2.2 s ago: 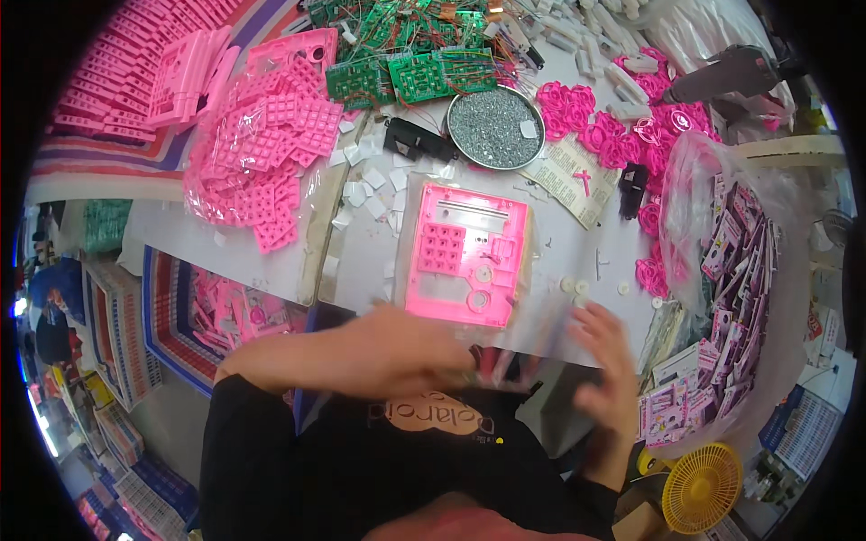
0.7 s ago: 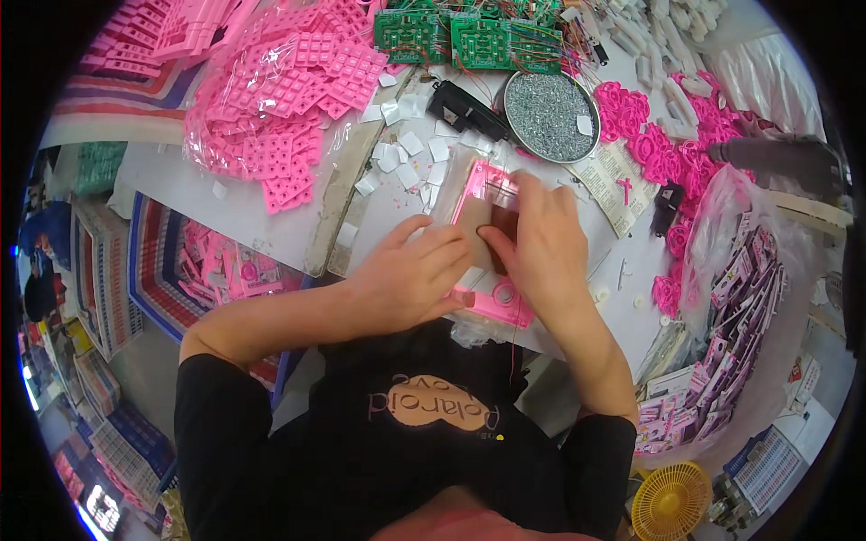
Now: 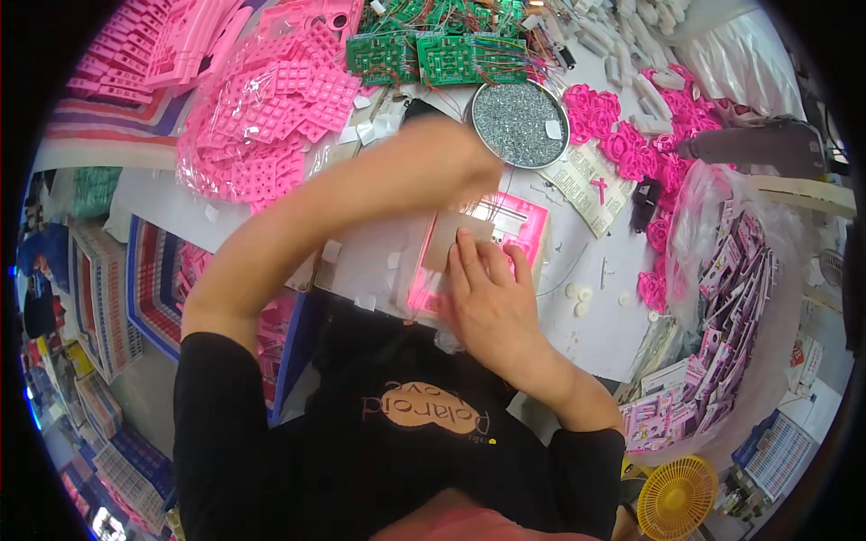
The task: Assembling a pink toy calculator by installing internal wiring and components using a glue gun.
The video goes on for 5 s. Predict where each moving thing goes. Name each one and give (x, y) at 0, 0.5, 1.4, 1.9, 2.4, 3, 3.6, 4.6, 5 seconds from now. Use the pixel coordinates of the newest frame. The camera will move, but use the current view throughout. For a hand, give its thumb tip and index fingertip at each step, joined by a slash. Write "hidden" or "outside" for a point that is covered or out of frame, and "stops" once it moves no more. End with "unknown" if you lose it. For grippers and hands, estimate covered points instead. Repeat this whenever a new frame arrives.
gray electric screwdriver: (751, 149) (751, 149) (736, 117) (503, 252) (525, 247) (576, 260) (598, 298) (558, 310) (572, 301)
left hand: (478, 196)/(477, 181) (527, 108)/(515, 101) (463, 282)/(464, 269) (452, 278)/(447, 268) (451, 279)/(440, 272) (448, 287)/(439, 285) (452, 272)/(454, 267) (505, 125)/(505, 128) (481, 191)/(477, 187)
right hand: (450, 296)/(460, 248) (449, 302)/(458, 252) (743, 131)/(749, 118) (513, 273)/(537, 229) (509, 272)/(523, 236) (519, 244)/(542, 216) (532, 310)/(545, 257) (466, 294)/(484, 269) (478, 300)/(492, 261)

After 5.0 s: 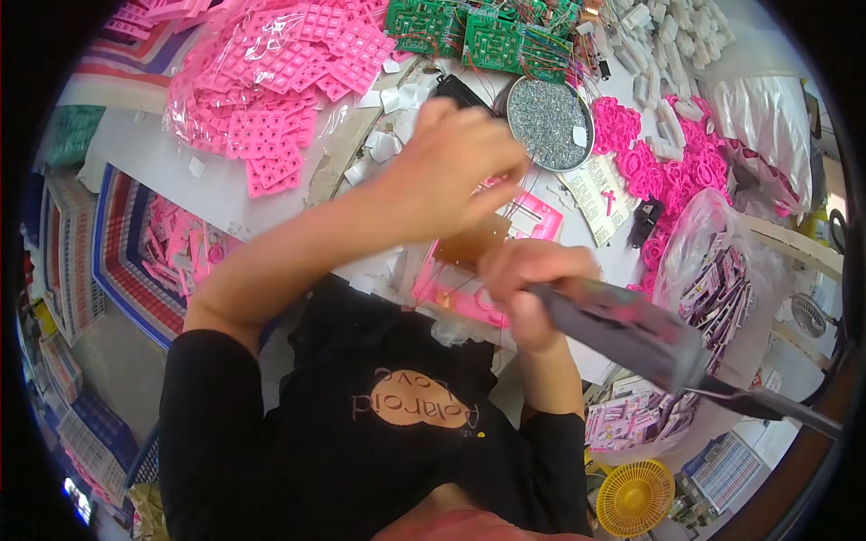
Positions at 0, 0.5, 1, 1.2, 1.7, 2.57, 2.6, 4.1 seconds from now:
gray electric screwdriver: (612, 325) (637, 334) (604, 258) (595, 247) (768, 209) stops
left hand: (511, 187)/(507, 181) (453, 269)/(454, 255) (447, 306)/(445, 298) (448, 301)/(447, 295) (450, 283)/(454, 277) (449, 259)/(460, 249) (448, 260)/(459, 251) (457, 270)/(460, 267)
right hand: (517, 310)/(536, 271) (549, 318)/(564, 277) (477, 218)/(507, 199) (472, 211)/(501, 193) (489, 275)/(500, 224) (488, 267)/(492, 242) (487, 268)/(490, 242) (470, 281)/(481, 266)

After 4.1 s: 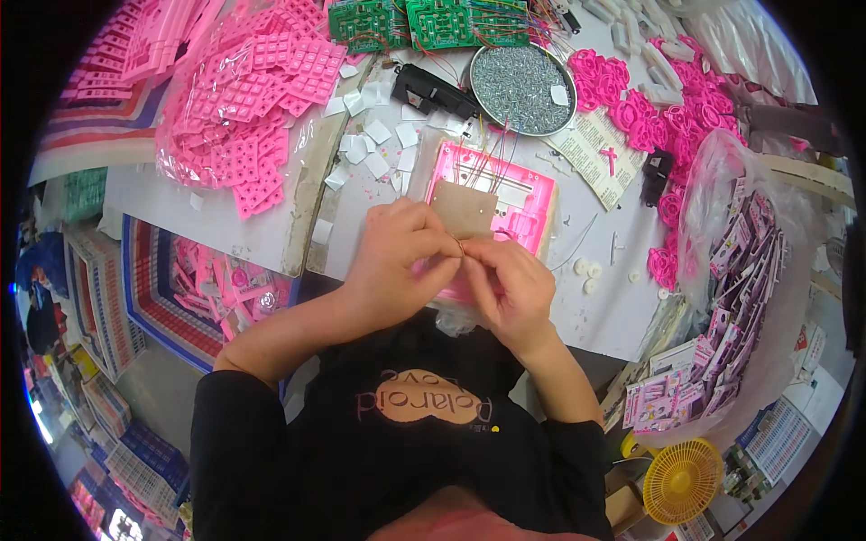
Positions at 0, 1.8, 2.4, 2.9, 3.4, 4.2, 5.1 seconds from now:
left hand: (447, 257)/(449, 254) (412, 230)/(414, 227) (454, 290)/(467, 271) (415, 295)/(437, 260) (426, 304)/(450, 273) (455, 322)/(471, 306) (494, 168)/(497, 159)
right hand: (465, 266)/(471, 249) (438, 300)/(437, 258) (483, 286)/(489, 271) (491, 315)/(500, 304) (490, 312)/(495, 293) (511, 321)/(506, 296) (515, 201)/(522, 183)

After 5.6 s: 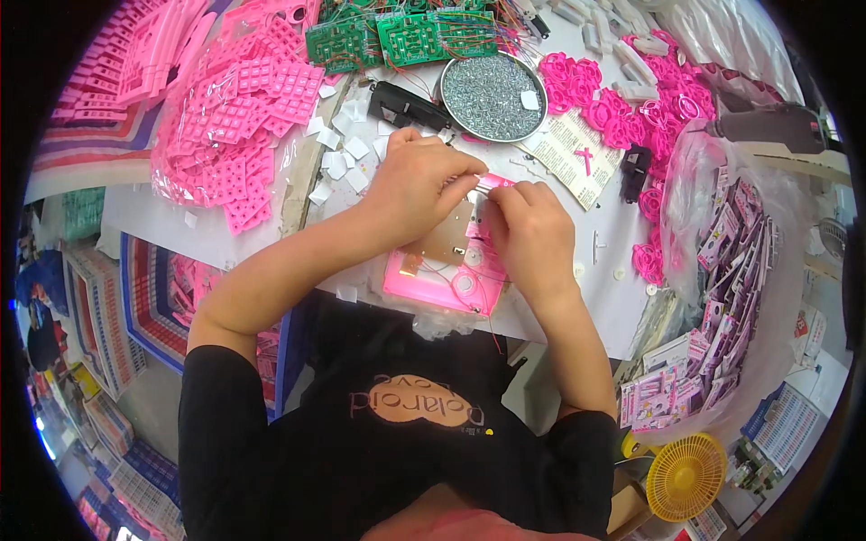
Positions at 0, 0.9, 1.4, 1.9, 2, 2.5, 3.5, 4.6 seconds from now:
left hand: (471, 186)/(471, 174) (462, 216)/(464, 197) (466, 203)/(467, 194) (471, 201)/(467, 193) (471, 199)/(465, 190) (475, 197)/(476, 187) (460, 187)/(456, 181) (446, 216)/(445, 208)
right hand: (495, 209)/(499, 204) (489, 242)/(491, 234) (485, 230)/(488, 218) (493, 246)/(483, 229) (493, 246)/(485, 228) (484, 243)/(480, 215) (484, 202)/(483, 174) (651, 102)/(666, 82)

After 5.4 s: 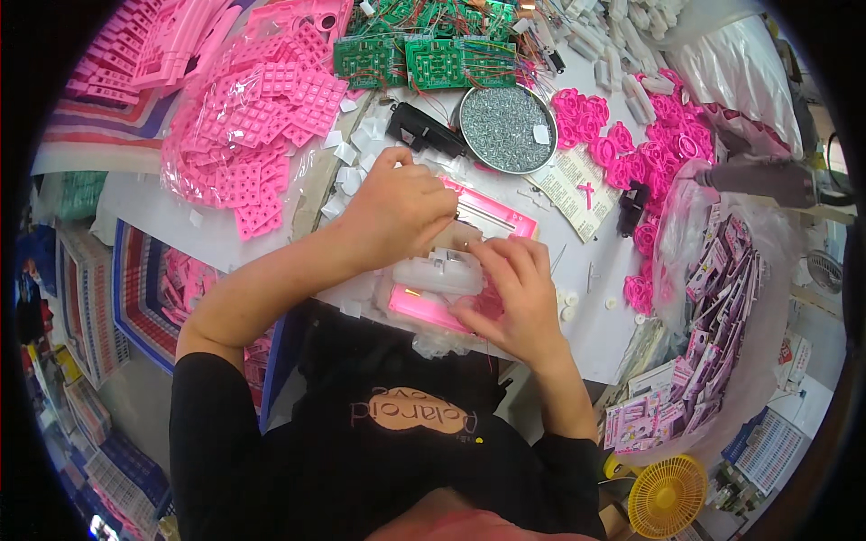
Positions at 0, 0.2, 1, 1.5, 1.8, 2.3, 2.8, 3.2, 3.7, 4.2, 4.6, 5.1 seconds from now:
gray electric screwdriver: (765, 180) (765, 180) (765, 180) (765, 180) (765, 180) (765, 180) (705, 141) (664, 342) (650, 342) (624, 319) (598, 340) (729, 135)
white plastic motor gearbox: (437, 275) (440, 275) (457, 258) (448, 256) (447, 257) (465, 256) (465, 256) (467, 257) (470, 258) (460, 256) (456, 255) (466, 231)
left hand: (446, 222)/(445, 216) (445, 226)/(443, 222) (441, 248)/(445, 231) (455, 237)/(448, 227) (453, 236)/(447, 229) (491, 153)/(486, 146) (510, 125)/(507, 121) (472, 273)/(478, 266) (458, 269)/(464, 241) (449, 278)/(455, 238) (448, 275)/(453, 244) (450, 250)/(446, 198)
right hand: (463, 300)/(473, 249) (469, 298)/(473, 257) (474, 280)/(472, 247) (482, 282)/(474, 250) (485, 279)/(476, 252) (628, 257)/(660, 221) (649, 126)/(644, 67) (629, 362)/(641, 280) (566, 339)/(586, 274) (500, 287)/(521, 244) (464, 287)/(484, 264) (494, 257)/(498, 209)

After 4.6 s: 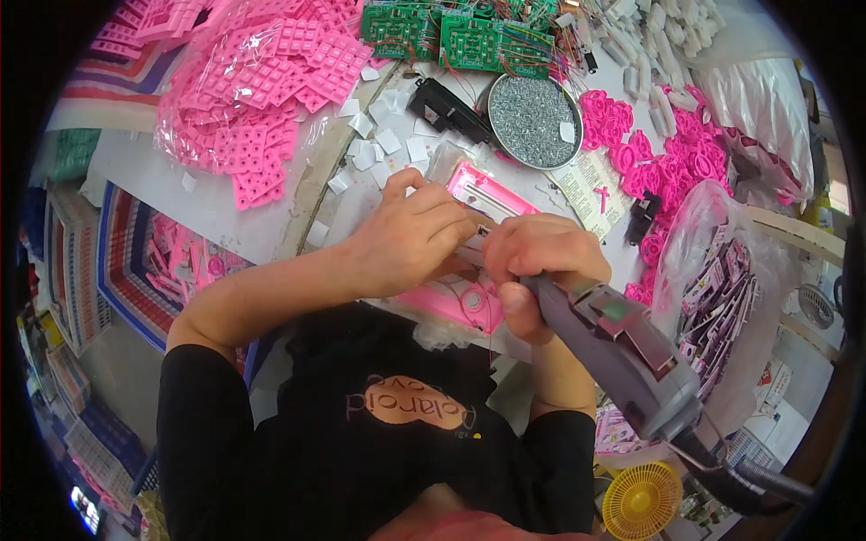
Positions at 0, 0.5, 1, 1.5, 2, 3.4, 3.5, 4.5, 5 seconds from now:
pink toy calculator housing: (465, 249) (465, 249) (465, 249) (465, 249) (465, 249) (465, 249) (465, 249) (362, 266) hidden
brown-backed circuit board with wires: (470, 260) (470, 260) (470, 260) (470, 260) (470, 260) (470, 260) (470, 260) (364, 292) hidden
gray electric screwdriver: (612, 352) (758, 171) (758, 171) (758, 171) (758, 171) (686, 330) (686, 314) (758, 143) (758, 143)
white plastic motor gearbox: (472, 248) (488, 224) (500, 215) (509, 214) (506, 210) (528, 217) (529, 217) (357, 238) hidden
left hand: (457, 266)/(468, 235) (462, 240)/(465, 185) (457, 245)/(483, 195) (474, 210)/(482, 184) (533, 109)/(519, 103) (509, 250)/(515, 231) (501, 235)/(512, 215) (329, 252)/(360, 201) (336, 304)/(357, 268)
right hand: (491, 288)/(514, 266) (507, 252)/(520, 204) (520, 229)/(525, 193) (509, 228)/(515, 195) (683, 222)/(669, 131) (609, 291)/(652, 256) (614, 251)/(655, 227) (655, 195)/(664, 181) (607, 199)/(625, 180)

